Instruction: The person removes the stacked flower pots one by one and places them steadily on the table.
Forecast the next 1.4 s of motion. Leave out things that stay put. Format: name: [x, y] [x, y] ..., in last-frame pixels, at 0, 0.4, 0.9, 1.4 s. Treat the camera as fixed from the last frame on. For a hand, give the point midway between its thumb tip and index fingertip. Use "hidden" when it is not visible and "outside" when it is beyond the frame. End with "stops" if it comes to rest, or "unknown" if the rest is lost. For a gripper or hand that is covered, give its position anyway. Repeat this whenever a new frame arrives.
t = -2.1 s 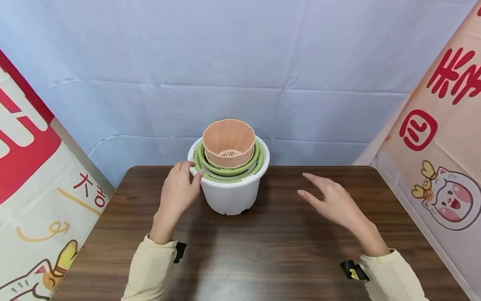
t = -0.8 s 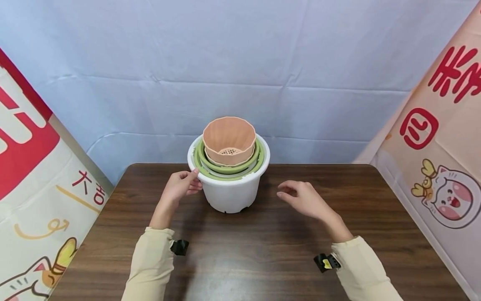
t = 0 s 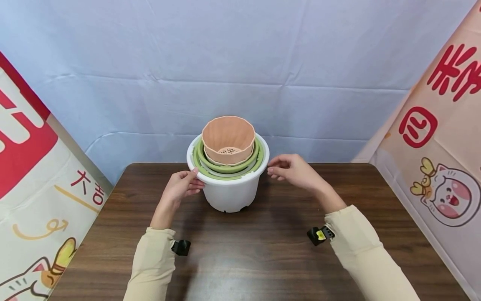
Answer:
right hand: [274, 169] [269, 151] [263, 142] [259, 141]

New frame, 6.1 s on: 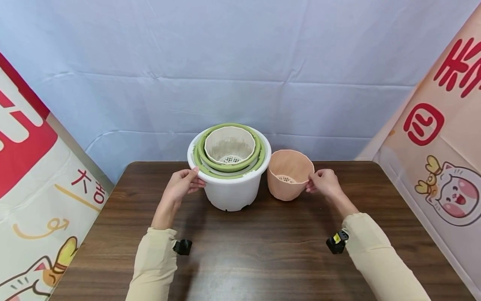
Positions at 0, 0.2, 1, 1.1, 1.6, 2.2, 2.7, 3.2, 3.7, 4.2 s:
peach plastic flower pot: [289, 175] [288, 176] [283, 169] stops
right hand: [315, 178] [313, 180] [304, 174] [304, 175] [302, 173] [301, 169] [298, 165] [291, 158] [282, 151] [272, 145]

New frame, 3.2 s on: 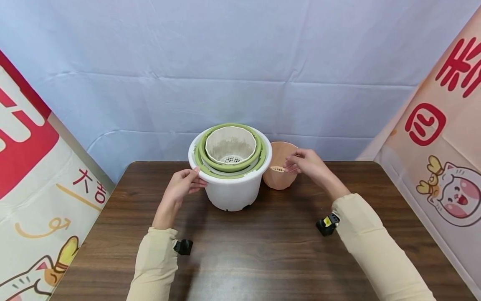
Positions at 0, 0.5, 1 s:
right hand: [292, 158] [283, 151] [273, 145]

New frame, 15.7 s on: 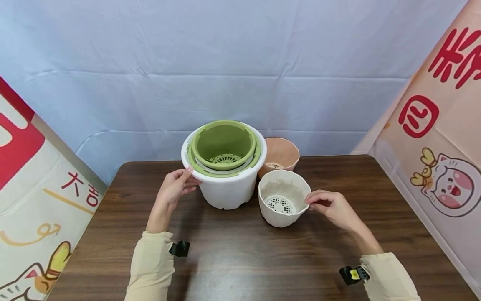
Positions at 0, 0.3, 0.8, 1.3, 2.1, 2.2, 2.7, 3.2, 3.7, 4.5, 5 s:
right hand: [313, 205] [313, 204] [312, 202] [314, 195] [309, 180] [307, 178] [298, 173] [292, 170] [289, 167] [276, 160] [269, 151]

